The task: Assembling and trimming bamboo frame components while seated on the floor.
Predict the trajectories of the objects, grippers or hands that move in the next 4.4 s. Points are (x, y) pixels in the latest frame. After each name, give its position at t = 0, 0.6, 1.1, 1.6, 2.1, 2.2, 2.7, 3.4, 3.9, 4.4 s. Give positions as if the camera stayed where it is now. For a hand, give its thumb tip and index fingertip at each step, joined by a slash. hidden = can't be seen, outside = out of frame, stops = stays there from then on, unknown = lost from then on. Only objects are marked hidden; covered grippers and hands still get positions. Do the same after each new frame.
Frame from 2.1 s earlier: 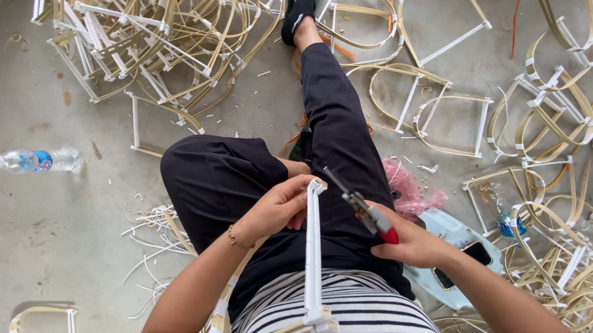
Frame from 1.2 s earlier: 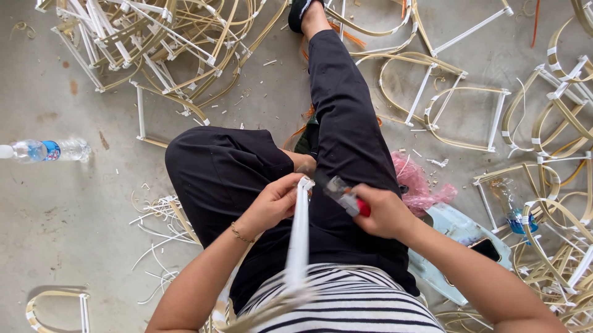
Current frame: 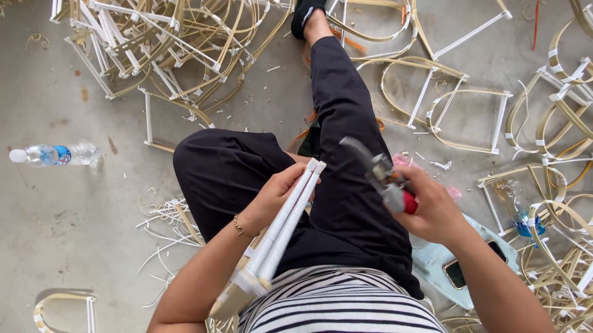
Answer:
red-handled pruning shears: (385, 180) (359, 196) (421, 168) (434, 175) stops
D-shaped bamboo frame with white crossbar: (269, 242) (272, 249) (259, 201) (385, 167) (370, 163) (364, 156) (364, 134) (360, 145) (402, 146) (379, 138)
dark gray and red sanding pad: hidden hidden (399, 181) (399, 179) (410, 165) (426, 153) (333, 161) (343, 148) (368, 151) (349, 151)
left hand: (311, 181)/(318, 183) (313, 184)/(318, 191) (289, 147)/(302, 152) (372, 123)/(366, 98) (340, 189)/(319, 157) (336, 188)/(320, 161) (332, 184)/(341, 167) (321, 190)/(332, 170) (341, 212)/(340, 158) (339, 173)/(346, 162)
right hand: (388, 207)/(393, 171) (371, 215)/(366, 190) (415, 184)/(425, 180) (397, 183)/(403, 172) (413, 156)/(411, 156) (438, 136)/(432, 137) (326, 166)/(349, 126) (333, 157)/(338, 137) (356, 146)/(348, 154) (340, 154)/(347, 129)

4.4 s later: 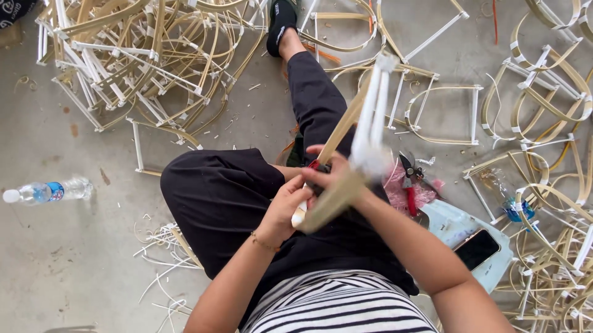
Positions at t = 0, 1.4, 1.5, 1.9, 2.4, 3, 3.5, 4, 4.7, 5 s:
D-shaped bamboo frame with white crossbar: (345, 153) (323, 179) (294, 207) (290, 211) (206, 78) hidden hidden hidden hidden hidden
D-shaped bamboo frame with white crossbar: (368, 96) (368, 96) (368, 96) (368, 96) (368, 96) (368, 96) (374, 81) (348, 126) (327, 127) (308, 114)
dark gray and red sanding pad: (319, 168) (323, 145) (324, 137) (349, 143) (374, 148) hidden hidden hidden hidden hidden
left hand: (311, 190)/(318, 179) (295, 175)/(309, 167) (299, 187)/(309, 182) (301, 188)/(309, 174) (177, 119)/(188, 116) (268, 149)/(264, 140) (273, 146)/(269, 138) (299, 126)/(296, 110) (291, 159)/(288, 140) (291, 165)/(292, 149)
right hand: (309, 172)/(313, 148) (319, 151)/(318, 146) (313, 141)/(324, 138) (309, 174)/(306, 149) (365, 154)/(370, 136) (370, 132)/(369, 136) (397, 95)/(390, 101) (406, 166)/(410, 150) (371, 165)/(374, 133) (406, 130)/(397, 108)

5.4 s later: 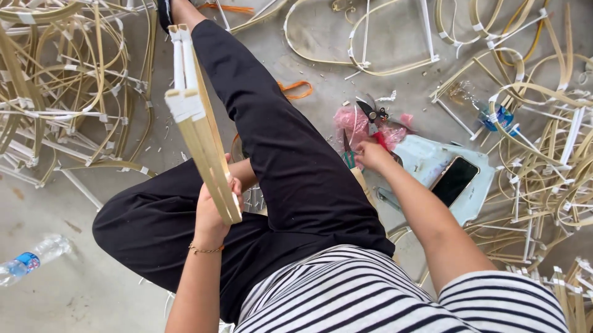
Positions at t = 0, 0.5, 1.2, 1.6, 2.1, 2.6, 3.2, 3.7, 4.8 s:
D-shaped bamboo frame with white crossbar: (202, 125) (199, 129) (203, 137) (222, 144) (237, 160) (228, 156) (224, 159) (234, 154) (256, 156)
dark gray and red sanding pad: hidden hidden (305, 133) (62, 332) outside (103, 204) (82, 202) (128, 250) (72, 316)
left hand: (232, 178)/(229, 154) (243, 170)/(245, 153) (230, 191)/(234, 169) (226, 205)/(229, 193) (222, 219)/(226, 200) (224, 222)/(232, 200) (217, 221)/(221, 195) (197, 215)/(193, 192) (228, 222)/(230, 189)
right hand: (355, 159)/(358, 149) (343, 168)/(344, 164) (343, 128)/(332, 96) (228, 178)/(227, 141) (204, 185)/(190, 147) (202, 121)/(221, 111) (197, 132)/(205, 122) (226, 160)/(224, 144) (210, 165)/(218, 123)

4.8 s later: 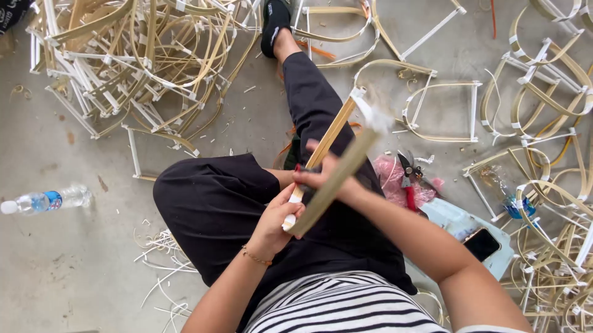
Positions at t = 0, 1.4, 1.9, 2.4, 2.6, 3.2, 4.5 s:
red-handled pruning shears: (410, 179) (410, 179) (410, 179) (410, 179) (410, 179) (427, 169) (343, 220)
D-shaped bamboo frame with white crossbar: (334, 162) (317, 172) (309, 186) (315, 160) (347, 191) (376, 173) (269, 245)
dark gray and red sanding pad: (306, 168) (336, 127) (313, 156) (402, 164) (399, 175) (395, 190) (395, 190)
left hand: (300, 204)/(306, 180) (300, 203)/(310, 188) (301, 194)/(309, 177) (293, 190)/(289, 185) (313, 215)/(308, 221) (404, 144)/(410, 125) (321, 246)/(311, 248)
right hand: (305, 153)/(320, 124) (314, 129)/(323, 124) (306, 158)/(306, 151) (403, 171)/(409, 156) (399, 180)/(406, 166) (417, 190)/(438, 173) (352, 216)/(348, 203)

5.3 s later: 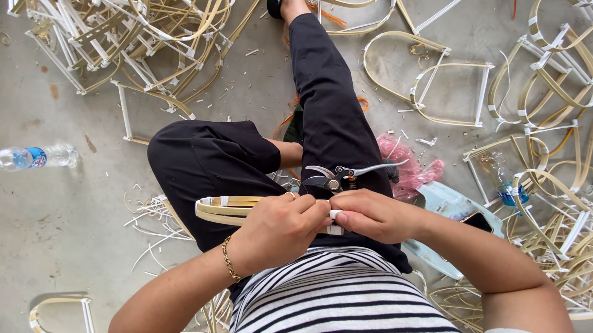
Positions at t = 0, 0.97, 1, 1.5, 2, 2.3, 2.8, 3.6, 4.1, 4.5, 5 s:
red-handled pruning shears: (341, 179) (392, 162) (389, 164) (358, 194) (351, 191) (343, 184) (341, 127) (352, 167) (385, 145) (380, 139) (380, 139)
D-shaped bamboo frame with white crossbar: (269, 213) (244, 235) (247, 235) (281, 256) (274, 248) (264, 241) (256, 188) (257, 246) (250, 120) (246, 44) (246, 44)
D-shaped bamboo frame with white crossbar: (451, 93) (451, 93) (451, 93) (451, 93) (451, 93) (451, 93) (451, 93) (451, 93) (451, 93) (451, 93) (407, 66)
left hand: (327, 223)/(322, 214) (279, 147)/(294, 126) (286, 152)/(302, 133) (308, 171)/(315, 172) (309, 174)/(316, 174) (302, 173)/(310, 174) (203, 162)/(208, 132) (300, 168)/(298, 180) (85, 25)/(93, 32) (229, 124)/(221, 115) (285, 103)/(287, 102)
right hand: (336, 217)/(340, 225) (389, 205)/(381, 184) (384, 208)/(375, 187) (371, 235)/(355, 176) (358, 219)/(349, 183) (355, 205)/(345, 179) (320, 171)/(320, 143) (368, 182)/(370, 150) (381, 160)/(397, 150) (395, 135)/(404, 129) (410, 119)/(413, 122)

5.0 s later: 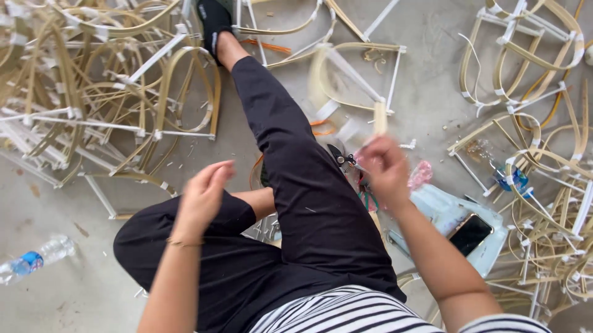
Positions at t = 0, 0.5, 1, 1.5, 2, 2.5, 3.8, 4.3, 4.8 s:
red-handled pruning shears: (344, 164) (344, 164) (344, 164) (344, 164) (344, 164) (344, 164) (344, 164) (354, 163) (333, 237)
D-shaped bamboo frame with white crossbar: (350, 93) (267, 173) (235, 209) (224, 216) (220, 274) (245, 251) (240, 253) (236, 283) outside
left hand: (224, 169)/(231, 162) (153, 209)/(186, 222) (166, 217)/(192, 233) (166, 233)/(205, 227) (170, 222)/(183, 198) (168, 264)/(159, 234) (257, 192)/(271, 197) (262, 210)/(270, 189) (259, 251)/(270, 226)
right hand: (361, 154)/(365, 157) (305, 236)/(293, 205) (265, 314)/(263, 296) (269, 281)/(256, 249) (269, 319)/(273, 310) (299, 222)/(294, 212) (343, 181)/(360, 161) (356, 177)/(365, 155) (337, 270)/(329, 250)

